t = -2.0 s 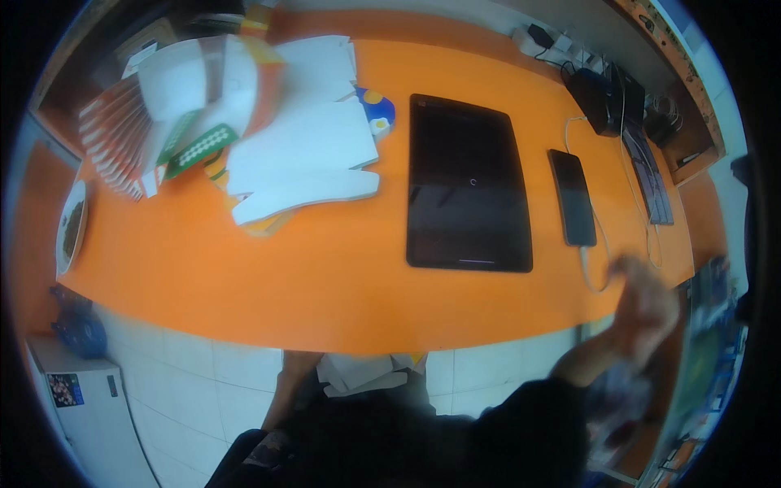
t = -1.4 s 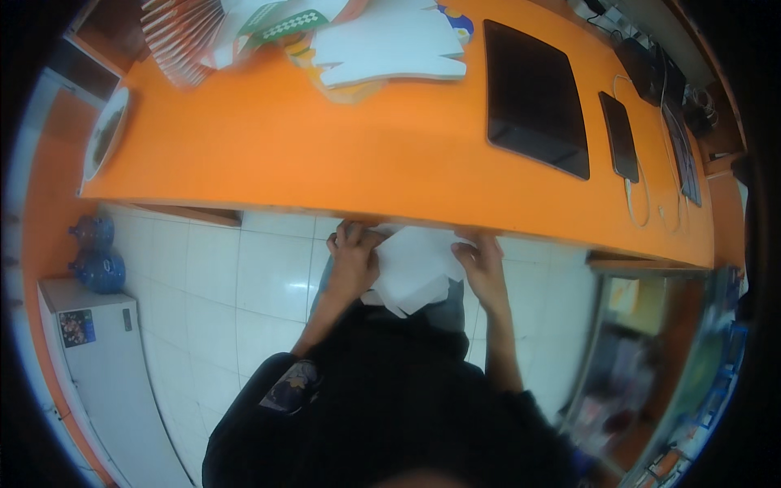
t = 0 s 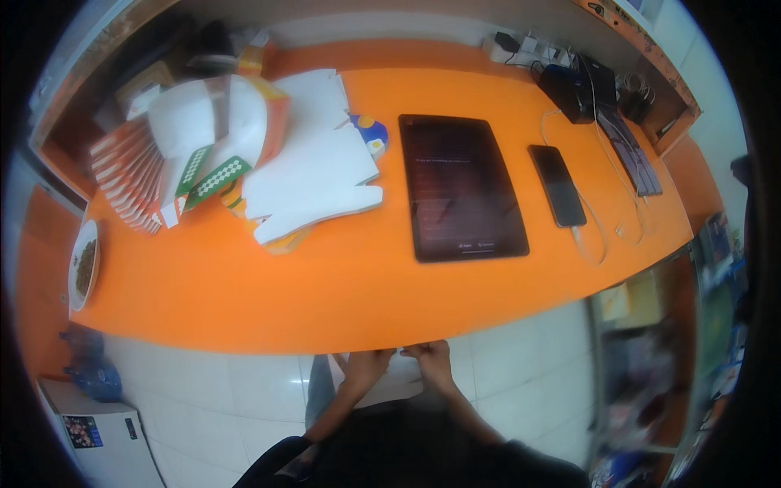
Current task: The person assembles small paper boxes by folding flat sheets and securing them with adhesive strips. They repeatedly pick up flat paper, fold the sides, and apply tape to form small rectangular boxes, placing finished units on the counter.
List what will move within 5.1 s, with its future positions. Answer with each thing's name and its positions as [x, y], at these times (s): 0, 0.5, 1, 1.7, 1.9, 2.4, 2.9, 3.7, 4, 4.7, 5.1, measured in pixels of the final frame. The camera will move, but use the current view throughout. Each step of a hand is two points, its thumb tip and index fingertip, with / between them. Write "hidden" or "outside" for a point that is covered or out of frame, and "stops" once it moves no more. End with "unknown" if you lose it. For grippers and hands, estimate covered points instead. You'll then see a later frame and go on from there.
white paper food box with yellow, orange and green sides: [395, 376] [387, 377] [375, 381] [382, 379] [390, 376] [393, 387] [386, 379] [386, 391] [373, 390] [373, 389] [372, 384]
left hand: [391, 340]/[388, 340] [382, 342]/[381, 340] [368, 354]/[365, 345] [375, 353]/[368, 341] [359, 350]/[353, 333] [352, 352]/[339, 333] [399, 387]/[389, 376] [403, 368]/[389, 346] [398, 374]/[386, 351] [373, 356]/[368, 350] [365, 357]/[354, 349]
right hand: [403, 341]/[403, 335] [392, 341]/[395, 334] [380, 358]/[378, 352] [383, 342]/[387, 330] [404, 341]/[406, 330] [414, 369]/[420, 366] [412, 342]/[412, 344] [393, 343]/[394, 333] [389, 340]/[389, 327] [373, 336]/[382, 319] [373, 347]/[372, 335]

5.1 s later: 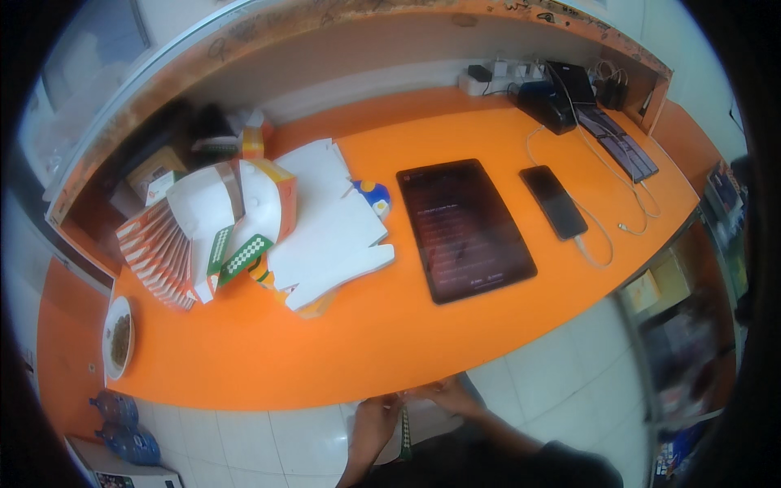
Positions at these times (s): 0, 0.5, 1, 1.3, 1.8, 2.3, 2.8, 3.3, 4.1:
white paper food box with yellow, orange and green sides: [415, 423] [410, 425] [397, 434] [398, 436] [368, 442] [373, 452] [359, 464] [340, 477] [318, 441]
left hand: [405, 400]/[393, 395] [398, 396]/[394, 388] [406, 404]/[401, 396] [399, 397]/[396, 390] [363, 400]/[350, 386] [378, 433]/[358, 424] [381, 450]/[367, 445] [385, 456]/[373, 451] [343, 443]/[337, 438]
right hand: [411, 390]/[409, 378] [408, 398]/[405, 389] [403, 411]/[404, 387] [398, 405]/[400, 385] [379, 421]/[372, 392] [389, 431]/[387, 417] [386, 445]/[384, 438] [413, 475]/[409, 467] [371, 454]/[364, 442]

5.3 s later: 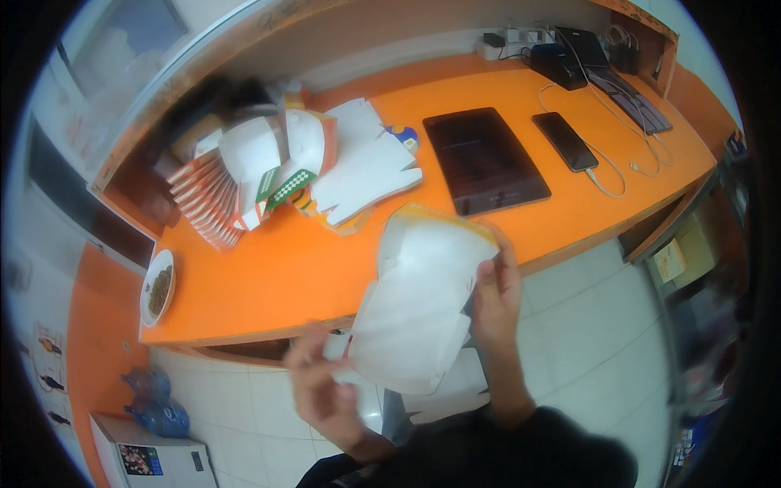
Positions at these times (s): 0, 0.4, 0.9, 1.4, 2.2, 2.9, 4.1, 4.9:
white paper food box with yellow, orange and green sides: [417, 293] [417, 256] [403, 257] [348, 227] [388, 250] [381, 348] [400, 391] [404, 384]
left hand: [368, 372]/[332, 326] [349, 329]/[332, 300] [372, 333]/[359, 332] [369, 328]/[342, 306] [373, 328]/[367, 314] [382, 373]/[354, 366] [370, 372]/[334, 354] [373, 364]/[352, 358]
right hand: [479, 262]/[482, 225] [447, 282]/[471, 225] [424, 282]/[440, 252] [411, 321]/[401, 298] [420, 323]/[414, 302] [448, 378]/[433, 349] [422, 376]/[409, 342] [437, 373]/[417, 342]

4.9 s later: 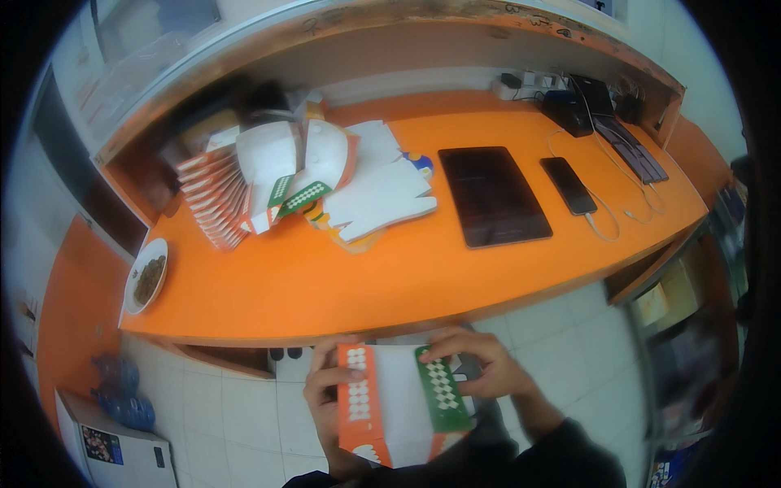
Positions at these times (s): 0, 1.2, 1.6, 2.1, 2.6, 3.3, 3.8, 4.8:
white paper food box with yellow, orange and green sides: [400, 403] [372, 131] stops
left hand: [379, 380]/[358, 372] [312, 356]/[308, 354] [366, 364]/[362, 355] [390, 337]/[381, 326] [397, 365]/[386, 339] [396, 365]/[379, 342] [391, 356]/[381, 342] [403, 363]/[401, 364]
right hand: [438, 393]/[424, 361] [406, 228]/[391, 205] [388, 231]/[385, 217] [402, 356]/[399, 350] [391, 335]/[396, 335] [389, 337]/[395, 333] [408, 334]/[412, 333] [434, 364]/[436, 360]

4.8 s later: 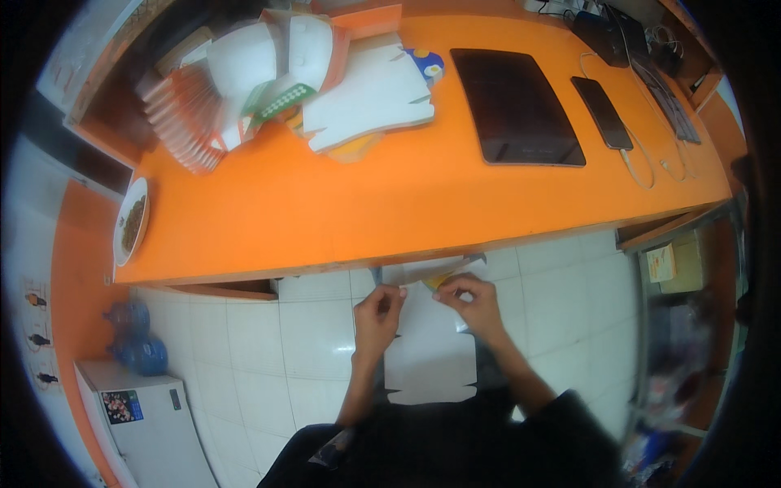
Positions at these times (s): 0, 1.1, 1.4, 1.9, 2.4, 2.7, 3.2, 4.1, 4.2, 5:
left hand: [402, 292]/[400, 293] [410, 299]/[405, 294] [411, 302]/[408, 297] [419, 303]/[413, 284] [396, 285]/[387, 279] [419, 315]/[411, 286] [408, 305]/[408, 305] [386, 304]/[385, 300] [387, 309]/[388, 303] [398, 312]/[400, 308]
right hand: [436, 295]/[439, 290] [421, 301]/[420, 298] [420, 302]/[419, 296] [420, 293]/[415, 288] [392, 321]/[406, 279] [416, 286]/[422, 273] [430, 285]/[425, 277] [397, 305]/[400, 284] [399, 305]/[402, 286] [408, 315]/[415, 295]

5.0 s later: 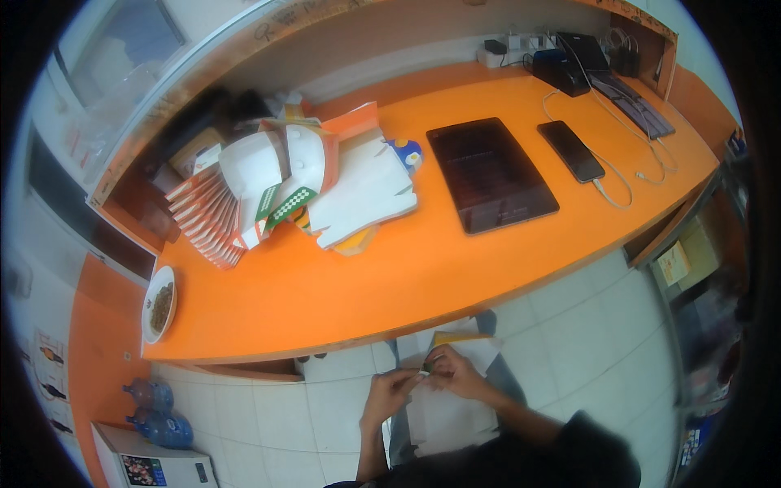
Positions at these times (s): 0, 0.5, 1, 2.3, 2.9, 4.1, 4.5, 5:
white paper box blank with colored flaps: [449, 394] [447, 394] [446, 394] [443, 399] [470, 382] [451, 384] stops
left hand: [417, 377]/[418, 374] [423, 374]/[421, 368] [423, 374]/[419, 363] [393, 376]/[386, 363] [448, 413]/[449, 413] [425, 395]/[420, 393] [426, 398]/[422, 394] [417, 397]/[415, 400]
right hand: [425, 378]/[431, 360] [425, 371]/[430, 366] [422, 365]/[423, 359] [397, 404]/[398, 379] [459, 405]/[464, 402] [435, 394]/[429, 391] [432, 391]/[428, 390] [422, 399]/[420, 401]

